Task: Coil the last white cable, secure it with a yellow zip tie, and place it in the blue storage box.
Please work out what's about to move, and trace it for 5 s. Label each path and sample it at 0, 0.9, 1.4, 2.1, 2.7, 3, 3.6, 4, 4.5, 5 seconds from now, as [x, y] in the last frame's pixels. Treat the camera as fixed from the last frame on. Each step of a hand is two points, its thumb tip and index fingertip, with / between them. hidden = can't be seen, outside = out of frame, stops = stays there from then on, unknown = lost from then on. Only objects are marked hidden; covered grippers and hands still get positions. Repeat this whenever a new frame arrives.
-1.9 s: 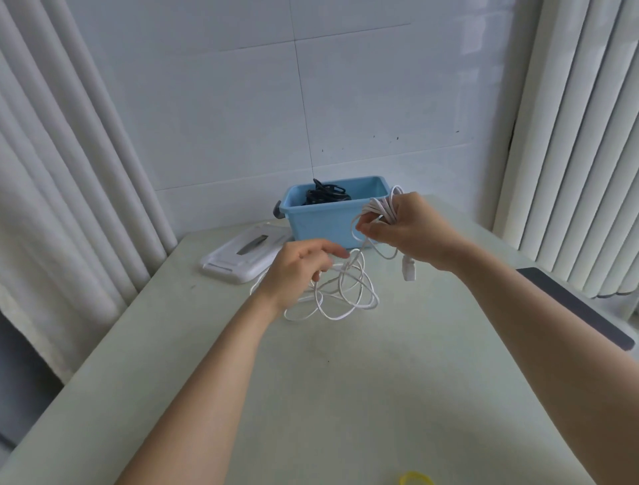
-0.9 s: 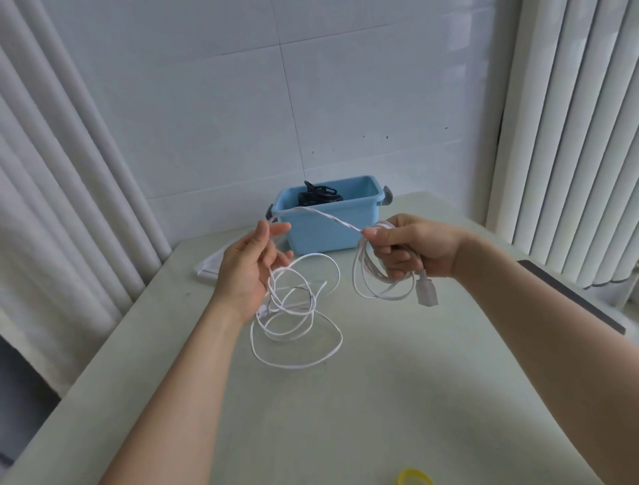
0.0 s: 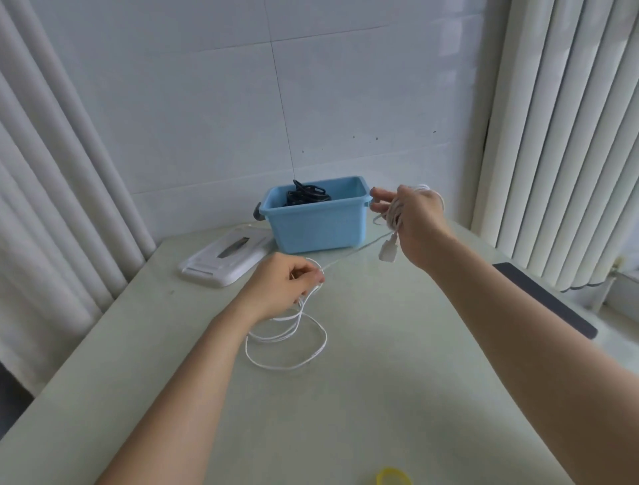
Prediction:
white extension cable: [392, 220] [310, 293] [340, 225] [406, 227] [301, 297] [323, 228] [378, 230] [321, 283] [365, 193] [378, 235]
left hand: [320, 271]/[323, 281] [315, 266]/[322, 253] [323, 258]/[320, 267] [303, 248]/[315, 254] [245, 228]/[256, 230] [295, 267]/[295, 274] [327, 267]/[331, 266] [296, 232]/[293, 232] [322, 311]/[323, 304] [321, 251]/[329, 259]
right hand: [399, 196]/[392, 195] [313, 242]/[330, 260] [366, 179]/[371, 200] [392, 194]/[385, 214] [297, 251]/[312, 292] [347, 178]/[338, 211] [356, 204]/[359, 229] [311, 239]/[330, 284] [383, 142]/[362, 164] [363, 209]/[371, 238]

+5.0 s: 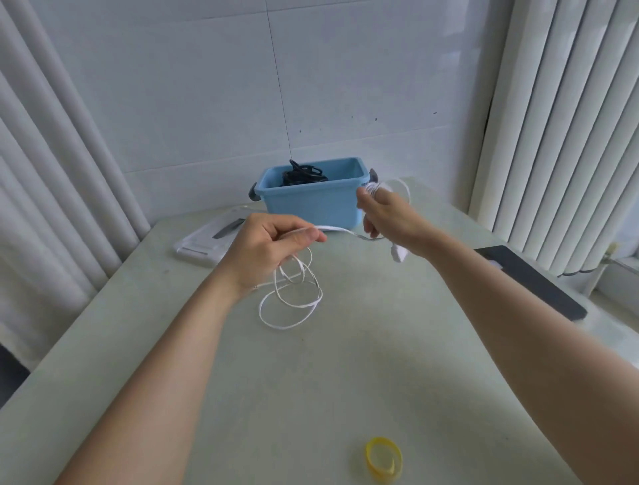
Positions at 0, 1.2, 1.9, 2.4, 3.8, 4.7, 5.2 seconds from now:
white extension cable: [374, 215] [402, 186] [333, 262] [346, 212] [360, 200] [344, 227] [335, 260]
left hand: [317, 229]/[325, 238] [327, 250]/[336, 266] [260, 204]/[274, 202] [312, 248]/[326, 265] [310, 258]/[307, 276] [323, 244]/[325, 248] [299, 256]/[298, 256]
right hand: [359, 189]/[368, 219] [391, 174]/[385, 188] [326, 209]/[343, 261] [358, 148]/[360, 191] [358, 156]/[380, 185] [329, 189]/[325, 217] [320, 239]/[344, 249]

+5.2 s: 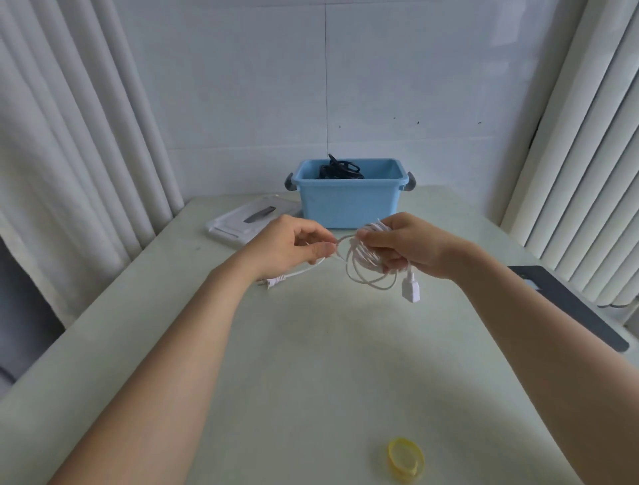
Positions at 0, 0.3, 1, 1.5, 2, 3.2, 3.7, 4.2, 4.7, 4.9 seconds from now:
white extension cable: [369, 257] [390, 230] [413, 207] [338, 253] [349, 241] [384, 189] [418, 201] [365, 257] [349, 287] [352, 279]
left hand: [335, 249]/[333, 249] [312, 254]/[317, 262] [368, 252]/[372, 258] [351, 211]/[331, 210] [345, 234]/[353, 229] [396, 278]/[373, 237] [374, 281]/[390, 271] [366, 222]/[360, 219] [380, 226]/[361, 225] [362, 237]/[375, 251]
right hand: [357, 235]/[381, 248] [401, 202]/[415, 211] [408, 184]/[398, 193] [341, 220]/[342, 243] [345, 207]/[367, 233] [410, 141]/[406, 168] [411, 158]/[403, 181] [357, 216]/[351, 256] [340, 278]/[342, 278] [342, 259]/[360, 269]

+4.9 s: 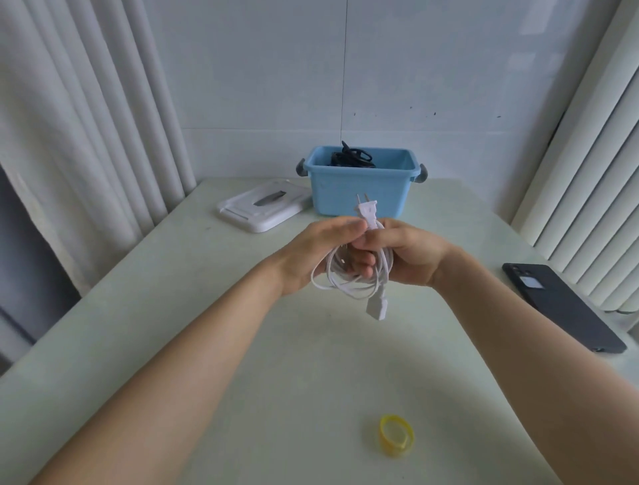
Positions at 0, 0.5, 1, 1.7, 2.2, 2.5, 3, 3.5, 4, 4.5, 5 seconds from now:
white extension cable: [356, 265] [350, 282] [371, 309] [356, 306] [356, 303] [352, 306] [349, 296] [392, 306] [391, 301] [377, 346] [367, 342]
yellow cable tie: [396, 434] [396, 434] [396, 434] [396, 434] [396, 434] [396, 434] [396, 434] [396, 434] [409, 424] [341, 270] [348, 289]
left hand: [369, 225]/[381, 240] [330, 235]/[343, 266] [365, 317]/[368, 280] [336, 284]/[348, 278] [336, 282]/[357, 267] [365, 279]/[357, 281] [340, 253]/[337, 275] [377, 293]/[363, 276] [395, 441]/[405, 426] [332, 252]/[345, 288] [352, 270]/[358, 296]
right hand: [349, 245]/[366, 256] [344, 293]/[340, 282] [380, 294]/[373, 264] [366, 287]/[361, 284] [368, 289]/[376, 274] [364, 292]/[365, 271] [360, 280]/[344, 284] [395, 292]/[398, 306] [396, 288]/[398, 302] [375, 321]/[369, 326] [364, 319]/[361, 287]

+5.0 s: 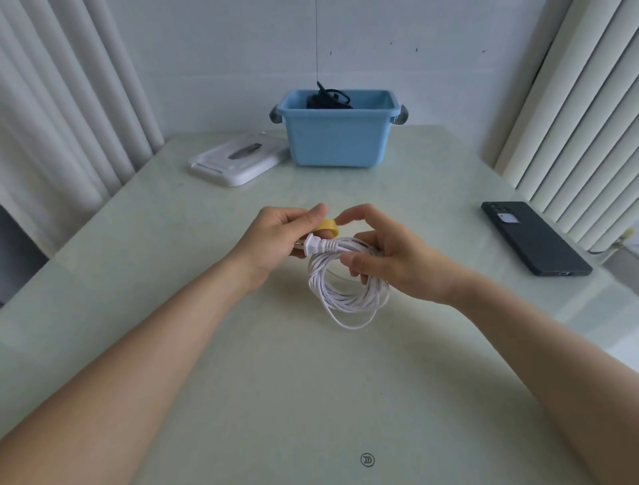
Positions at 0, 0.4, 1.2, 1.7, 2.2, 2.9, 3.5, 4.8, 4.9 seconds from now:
white extension cable: [346, 278] [347, 281] [344, 280] [345, 275] [348, 279] [348, 286] [355, 255] [355, 268] [355, 269]
yellow cable tie: [326, 227] [326, 235] [326, 217] [336, 220] [349, 239] [344, 239] [355, 229] stops
left hand: [328, 206]/[336, 234] [330, 213]/[329, 237] [319, 214]/[325, 222] [328, 215]/[325, 221] [344, 235]/[339, 241] [336, 237]/[334, 234] [324, 262]/[338, 253] [356, 234]/[349, 228] [358, 233]/[350, 231]
right hand: [343, 256]/[339, 226] [343, 256]/[340, 239] [340, 256]/[320, 229] [343, 253]/[335, 242] [344, 254]/[337, 249] [343, 266]/[337, 247] [357, 232]/[349, 234] [354, 236]/[333, 232] [353, 238]/[335, 239]

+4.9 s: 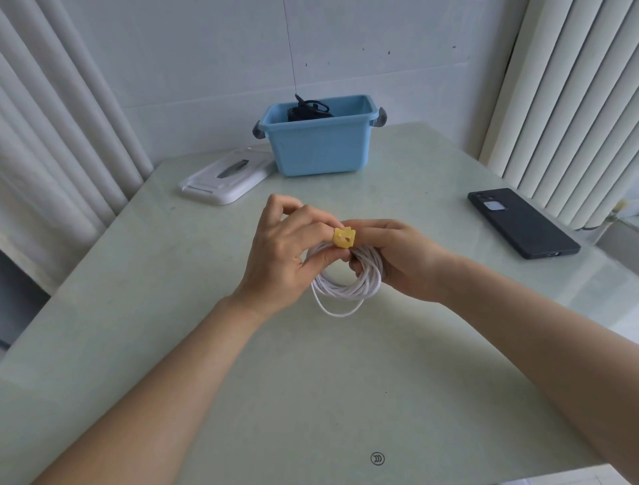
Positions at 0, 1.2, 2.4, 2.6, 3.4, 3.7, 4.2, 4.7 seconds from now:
white extension cable: [347, 273] [338, 288] [329, 230] [326, 156] [329, 99] [339, 87] [335, 126] [341, 131]
yellow cable tie: [344, 237] [334, 257] [339, 203] [342, 131] [340, 80] [340, 64] hidden hidden
coiled black cables: [309, 111] [309, 111] [309, 111] [309, 111] [309, 111] [302, 117] [304, 121] [306, 127]
left hand: [346, 238]/[339, 237] [334, 241]/[338, 243] [294, 216]/[291, 207] [283, 166]/[284, 154] [294, 130]/[292, 110] [314, 142]/[313, 123] [315, 148]/[313, 134] [315, 161]/[316, 141]
right hand: [343, 244]/[325, 246] [336, 258]/[330, 233] [332, 207]/[345, 225] [333, 134]/[338, 152] [339, 87]/[338, 93] [342, 65]/[342, 59] [330, 115]/[325, 116] [325, 117]/[327, 114]

